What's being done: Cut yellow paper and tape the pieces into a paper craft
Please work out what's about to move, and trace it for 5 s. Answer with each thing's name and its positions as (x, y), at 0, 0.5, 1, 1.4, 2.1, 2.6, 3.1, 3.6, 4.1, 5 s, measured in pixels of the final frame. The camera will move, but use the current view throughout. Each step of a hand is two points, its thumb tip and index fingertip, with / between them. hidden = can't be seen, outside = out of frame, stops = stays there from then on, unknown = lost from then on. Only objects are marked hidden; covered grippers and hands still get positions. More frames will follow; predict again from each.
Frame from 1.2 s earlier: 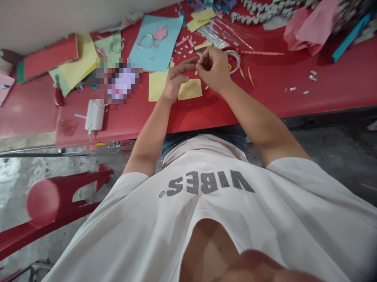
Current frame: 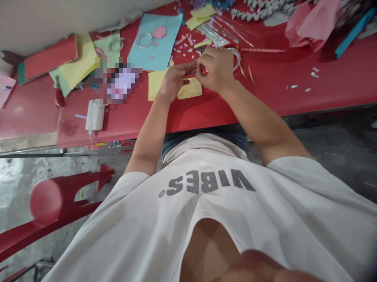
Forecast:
left hand: (184, 72)/(197, 66) (194, 85)/(192, 77) (192, 80)/(189, 78) (193, 77)/(191, 77) (192, 81)/(195, 79) (194, 82)/(196, 82) (196, 84)/(198, 84) (195, 86)/(197, 84) (193, 80)/(195, 78) (191, 76)/(190, 66)
right hand: (200, 70)/(199, 70) (199, 60)/(201, 65) (192, 64)/(197, 72) (198, 73)/(196, 76) (200, 78)/(199, 76) (199, 83)/(199, 78) (200, 83)/(199, 80) (200, 83)/(200, 81) (197, 81)/(198, 77) (196, 74)/(196, 75)

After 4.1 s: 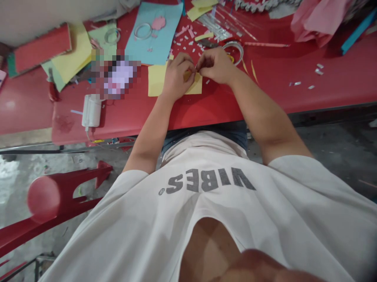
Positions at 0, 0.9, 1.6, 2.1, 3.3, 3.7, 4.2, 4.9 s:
small yellow paper sheet: (195, 85) (194, 82) (194, 83) (192, 79) (194, 63) (193, 58) (178, 45) (175, 47)
white tape roll: (233, 53) (233, 53) (233, 53) (233, 53) (233, 53) (233, 53) (229, 54) (250, 56)
left hand: (193, 75)/(195, 73) (191, 70)/(191, 59) (190, 74)/(192, 59) (191, 68)/(187, 65) unknown
right hand: (198, 76)/(199, 72) (197, 68)/(197, 70) (196, 68)/(196, 70) (196, 65)/(197, 68) (201, 42)/(210, 58) (197, 47)/(214, 60) (245, 26)/(237, 29) (252, 42)/(241, 40)

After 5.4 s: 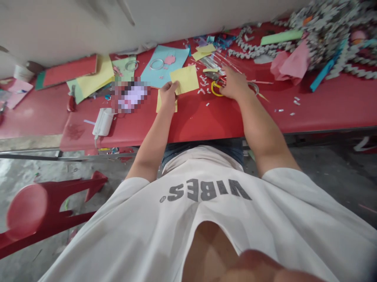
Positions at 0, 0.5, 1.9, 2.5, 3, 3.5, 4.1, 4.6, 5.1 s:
small yellow paper sheet: (183, 78) (182, 78) (168, 84) (178, 77) (188, 76) (181, 69) (175, 64) (182, 66) (182, 66)
scissors with yellow and red handles: (216, 82) (217, 69) (204, 93) (221, 77) (222, 74) (212, 77) (194, 87) stops
right hand: (221, 89)/(224, 71) (218, 66)/(218, 77) (223, 68)/(209, 94) (235, 55)/(216, 78) (208, 77)/(212, 71) (202, 76)/(201, 85) (197, 94)/(197, 95) (199, 93)/(198, 96) (200, 92)/(198, 96)

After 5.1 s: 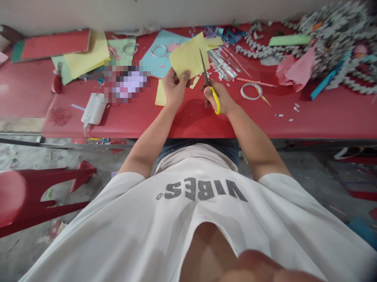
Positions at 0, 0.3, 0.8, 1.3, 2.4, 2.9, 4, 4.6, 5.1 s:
small yellow paper sheet: (189, 56) (190, 57) (190, 56) (190, 57) (188, 58) (189, 58) (196, 66) stops
left hand: (188, 66)/(185, 72) (189, 67)/(185, 72) (188, 68)/(185, 71) (188, 68)/(184, 71) (188, 68)/(187, 70) (190, 69)/(190, 78) (197, 78)/(194, 80) stops

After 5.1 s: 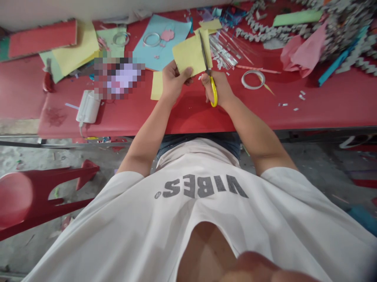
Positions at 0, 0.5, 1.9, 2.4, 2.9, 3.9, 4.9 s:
small yellow paper sheet: (190, 55) (189, 56) (195, 93) stops
scissors with yellow and red handles: (209, 70) hidden (229, 85) stops
white tape roll: (253, 79) (253, 79) hidden (230, 50) (204, 70) (199, 63) (204, 62)
left hand: (194, 67)/(189, 69) (193, 68)/(191, 69) (183, 77)/(182, 75) (190, 70)/(189, 64) (200, 78)/(198, 62) (194, 78)/(196, 64) (191, 75)/(193, 73)

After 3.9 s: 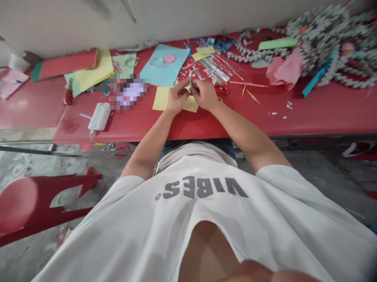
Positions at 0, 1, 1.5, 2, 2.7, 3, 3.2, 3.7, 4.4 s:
white tape roll: (194, 81) (199, 80) (195, 79) (231, 79) (234, 81) stops
left hand: (192, 92)/(193, 81) (189, 90)/(191, 88) (185, 82)/(185, 88) (175, 77)/(175, 83) (189, 95)/(193, 82) (189, 96)/(193, 83) stops

